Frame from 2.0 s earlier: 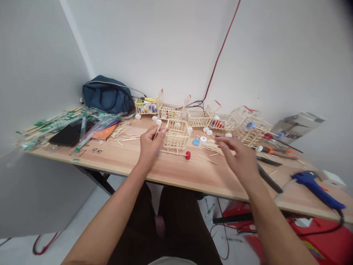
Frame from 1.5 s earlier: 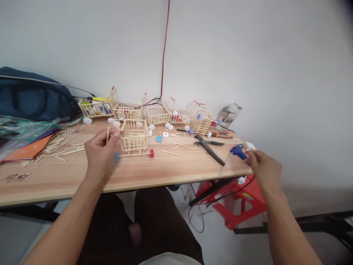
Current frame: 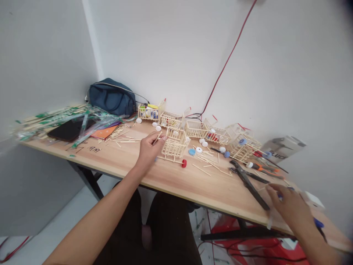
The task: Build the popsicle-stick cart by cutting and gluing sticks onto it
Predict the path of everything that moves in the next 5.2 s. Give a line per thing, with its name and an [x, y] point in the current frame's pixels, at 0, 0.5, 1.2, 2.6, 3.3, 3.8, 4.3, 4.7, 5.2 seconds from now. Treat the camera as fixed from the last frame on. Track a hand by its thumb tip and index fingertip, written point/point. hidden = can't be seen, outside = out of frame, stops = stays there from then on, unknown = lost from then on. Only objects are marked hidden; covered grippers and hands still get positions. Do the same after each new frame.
blue hot glue gun: [301, 210] [295, 203] stops
left hand: [166, 137]/[167, 141] [164, 135]/[168, 136] [178, 132]/[179, 135] [170, 134]/[172, 137] [171, 135]/[172, 140] [171, 135]/[172, 140] [170, 139]/[173, 138] [170, 138]/[172, 140] [172, 136]/[172, 141]
right hand: [267, 188]/[266, 189] [231, 162]/[229, 156] [188, 132]/[188, 134] [193, 137]/[191, 138] [194, 138]/[193, 141] stops

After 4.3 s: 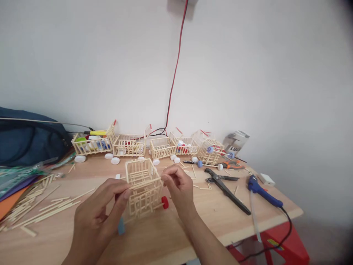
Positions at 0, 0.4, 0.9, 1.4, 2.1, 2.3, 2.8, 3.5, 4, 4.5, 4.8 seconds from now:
thin wooden stick: [146, 183] [147, 184] [147, 182] [147, 181] [147, 181] [147, 182] [148, 181] [146, 181] [146, 181] [156, 169] [179, 166]
left hand: [128, 194]/[132, 192] [128, 193]/[132, 196] [130, 190]/[131, 198] [130, 190]/[131, 195] [128, 189]/[131, 196] [128, 189]/[130, 196] [128, 190]/[130, 195] [129, 190]/[131, 195] [129, 189]/[132, 193] [131, 192]/[135, 182] [119, 192]/[130, 185]
right hand: [161, 174]/[162, 179] [163, 175]/[164, 180] [164, 175]/[165, 180] [164, 174]/[165, 179] [164, 175]/[164, 180] [163, 177]/[163, 179] [162, 177]/[163, 177] [162, 177]/[163, 177] [163, 177]/[163, 178] [170, 172]/[170, 172] [189, 168]/[187, 172]

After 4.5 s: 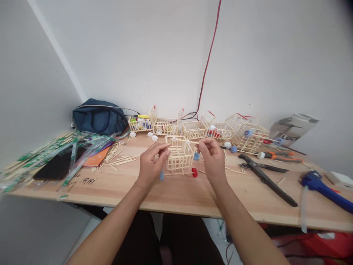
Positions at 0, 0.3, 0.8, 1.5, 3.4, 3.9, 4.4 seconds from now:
blue hot glue gun: [324, 190] [324, 190] [324, 190] [324, 190] [316, 183] [320, 177] [327, 167]
short wooden stick: hidden [163, 147] [162, 148] [161, 153] [206, 192] [206, 192] [144, 157]
thin wooden stick: [188, 141] [209, 140] [226, 155] [212, 161] hidden hidden hidden
left hand: [169, 151]/[172, 146] [162, 149]/[168, 147] [159, 148]/[165, 152] [161, 151]/[165, 155] [195, 196]/[203, 196] [195, 196]/[201, 199] [152, 154]/[154, 157]
right hand: [200, 143]/[200, 145] [218, 141]/[216, 147] [228, 153]/[227, 166] [217, 159]/[218, 164] [332, 195]/[326, 184] unknown

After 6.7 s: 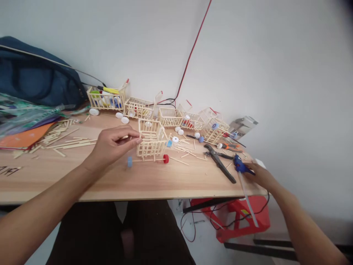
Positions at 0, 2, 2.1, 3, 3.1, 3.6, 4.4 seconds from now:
black cutting pliers: [219, 160] [149, 234] [161, 210] [195, 175] [188, 160] [162, 142] [158, 143]
short wooden stick: [130, 138] [123, 136] [116, 132] [128, 194] [105, 166] [121, 139] [122, 140]
left hand: [141, 140]/[141, 141] [134, 135]/[137, 139] [124, 131]/[129, 139] [139, 183]/[146, 192] [125, 160]/[130, 157] [138, 139]/[139, 136] [141, 138]/[142, 138]
right hand: [246, 170]/[242, 166] outside/[139, 246] [180, 253]/[147, 225] [182, 189]/[170, 178] [176, 177]/[175, 167] [161, 157]/[171, 142] [160, 157]/[169, 141]

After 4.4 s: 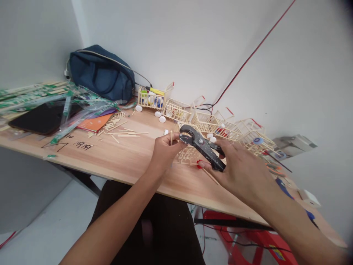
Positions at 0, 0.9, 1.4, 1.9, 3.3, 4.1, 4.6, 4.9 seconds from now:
black cutting pliers: [202, 146] [205, 146] [207, 148] [209, 149] [211, 152] [219, 148] [229, 155] [217, 151]
short wooden stick: [171, 138] [173, 138] [174, 139] [175, 138] [177, 139] stops
left hand: [192, 139]/[190, 139] [193, 142]/[189, 142] [195, 143]/[192, 144] [196, 144]/[193, 143] [199, 145]/[196, 144] [200, 145]/[194, 143] [202, 146]/[194, 143] [205, 148]/[196, 145]
right hand: [203, 160]/[213, 147] [206, 161]/[215, 149] [208, 163]/[218, 155] [210, 161]/[222, 157] [210, 165]/[224, 159] [217, 161]/[233, 163] [225, 168]/[232, 159] [214, 164]/[221, 158]

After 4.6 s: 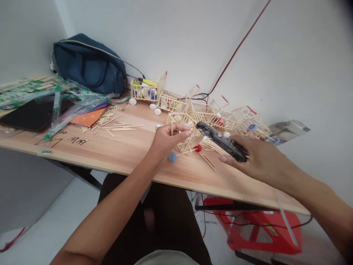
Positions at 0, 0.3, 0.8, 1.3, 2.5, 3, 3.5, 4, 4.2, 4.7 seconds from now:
blue hot glue gun: hidden hidden hidden hidden [290, 179] [283, 176] [305, 183] outside outside [319, 231]
black cutting pliers: [221, 141] [212, 137] [208, 136] [208, 136] [250, 155] [257, 164] stops
short wooden stick: [172, 129] [172, 129] [171, 129] [172, 128] [173, 128] [168, 127] [185, 149] [210, 180] [232, 191] [226, 180]
left hand: [195, 133]/[188, 131] [198, 135]/[189, 133] [197, 135]/[191, 133] [196, 136]/[191, 133] [185, 127]/[182, 126] [184, 127]/[181, 124] unknown
right hand: [219, 154]/[226, 145] [208, 150]/[215, 145] [205, 150]/[215, 145] [207, 152]/[219, 147] [235, 157]/[247, 159] [287, 184]/[282, 173] [298, 187]/[301, 178] outside/[346, 218] outside/[311, 199] [314, 226]/[280, 219]

